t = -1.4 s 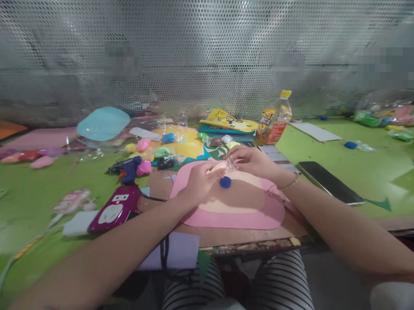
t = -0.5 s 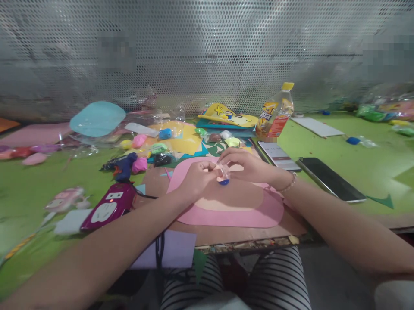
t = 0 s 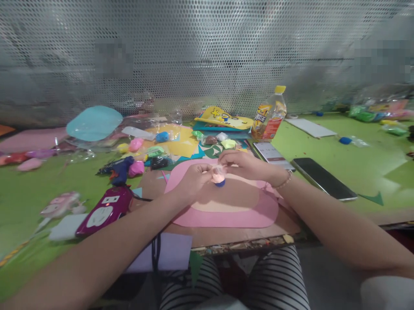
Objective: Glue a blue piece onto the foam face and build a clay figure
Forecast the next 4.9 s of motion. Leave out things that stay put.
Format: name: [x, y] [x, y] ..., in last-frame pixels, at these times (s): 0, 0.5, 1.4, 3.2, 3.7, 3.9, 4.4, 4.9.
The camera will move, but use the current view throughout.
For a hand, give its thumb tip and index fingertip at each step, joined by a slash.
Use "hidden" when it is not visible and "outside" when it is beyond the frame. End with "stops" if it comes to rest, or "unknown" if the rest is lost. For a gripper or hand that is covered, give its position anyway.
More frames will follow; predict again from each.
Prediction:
small clear bag of peach clay: [219, 175] [219, 176] [214, 168] [217, 145] stops
left hand: [222, 172]/[218, 177] [221, 171]/[217, 178] [214, 167]/[212, 171] [202, 171]/[209, 155] [199, 164]/[208, 153] unknown
right hand: [223, 170]/[222, 171] [223, 172]/[221, 172] [229, 151]/[220, 152] [194, 205]/[183, 174] [197, 204]/[186, 174] [194, 208]/[181, 174] [195, 208]/[181, 176] [197, 193]/[189, 161]

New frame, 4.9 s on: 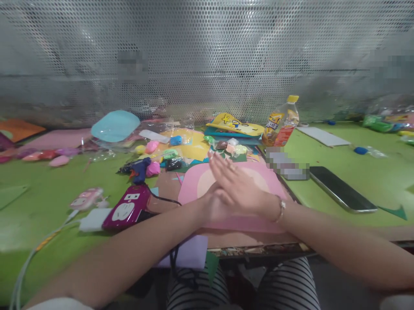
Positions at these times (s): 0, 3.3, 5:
right hand: [213, 194]/[210, 163] [212, 191]/[206, 164] [217, 184]/[211, 160]

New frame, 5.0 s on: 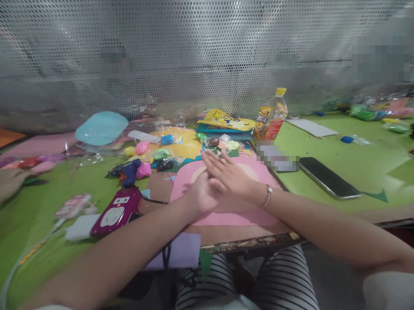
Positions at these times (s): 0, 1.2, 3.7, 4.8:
left hand: [217, 166]/[226, 164] [206, 169]/[212, 158] [210, 162]/[223, 159] [213, 159]/[217, 174]
right hand: [209, 182]/[201, 158] [204, 193]/[194, 168] [205, 200]/[195, 171] [232, 162]/[229, 159]

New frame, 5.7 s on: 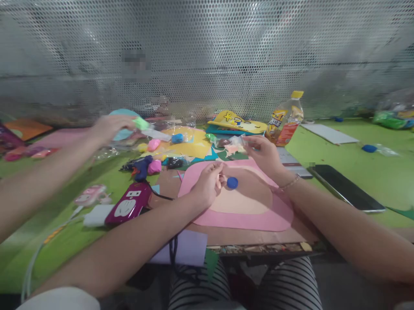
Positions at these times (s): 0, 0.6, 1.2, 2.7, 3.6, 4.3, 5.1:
small clear bag of peach clay: [234, 148] [227, 156] [227, 161] [226, 166] [227, 164] [228, 166] [228, 161]
right hand: [244, 148]/[241, 141] [236, 153]/[236, 151] [238, 164]/[235, 161] [234, 171]/[226, 162] [236, 164]/[232, 165] [237, 164]/[235, 168] [238, 150]/[237, 158]

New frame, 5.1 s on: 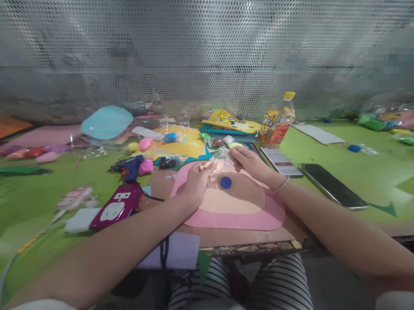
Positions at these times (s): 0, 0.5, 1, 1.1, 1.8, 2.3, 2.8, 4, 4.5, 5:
small clear bag of peach clay: [221, 161] [222, 162] [221, 162] [222, 162] [226, 157] [229, 154] stops
peach clay piece: [207, 165] [208, 165] [208, 165] [209, 165] [212, 174] [214, 171] [217, 167] hidden hidden hidden
left hand: [218, 163]/[209, 171] [219, 164]/[210, 171] [219, 163]/[212, 171] [220, 162]/[214, 171] [211, 161]/[216, 162] [209, 161]/[214, 163] [215, 162]/[217, 161] [221, 169]/[223, 170] [214, 171]/[231, 178] [212, 164]/[220, 163]
right hand: [232, 150]/[231, 158] [231, 151]/[237, 163] [227, 159]/[234, 165] [225, 162]/[233, 165] [228, 167]/[216, 161] [219, 180]/[208, 175] [224, 172]/[216, 162] [222, 168]/[218, 145] [205, 196]/[194, 170] [211, 184]/[203, 161]

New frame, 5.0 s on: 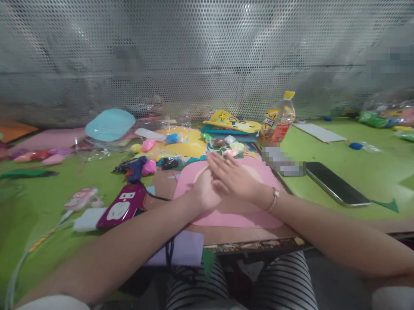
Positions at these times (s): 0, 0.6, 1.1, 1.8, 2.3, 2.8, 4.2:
left hand: [214, 164]/[222, 163] [219, 168]/[225, 164] [228, 165]/[229, 168] [230, 166]/[228, 178] [227, 166]/[230, 173] [226, 163]/[226, 172] [226, 163]/[222, 175]
right hand: [213, 183]/[205, 161] [213, 185]/[202, 163] [229, 155]/[219, 149] [227, 186]/[221, 147] [225, 187]/[220, 147] [225, 185]/[220, 148] [223, 177]/[215, 154]

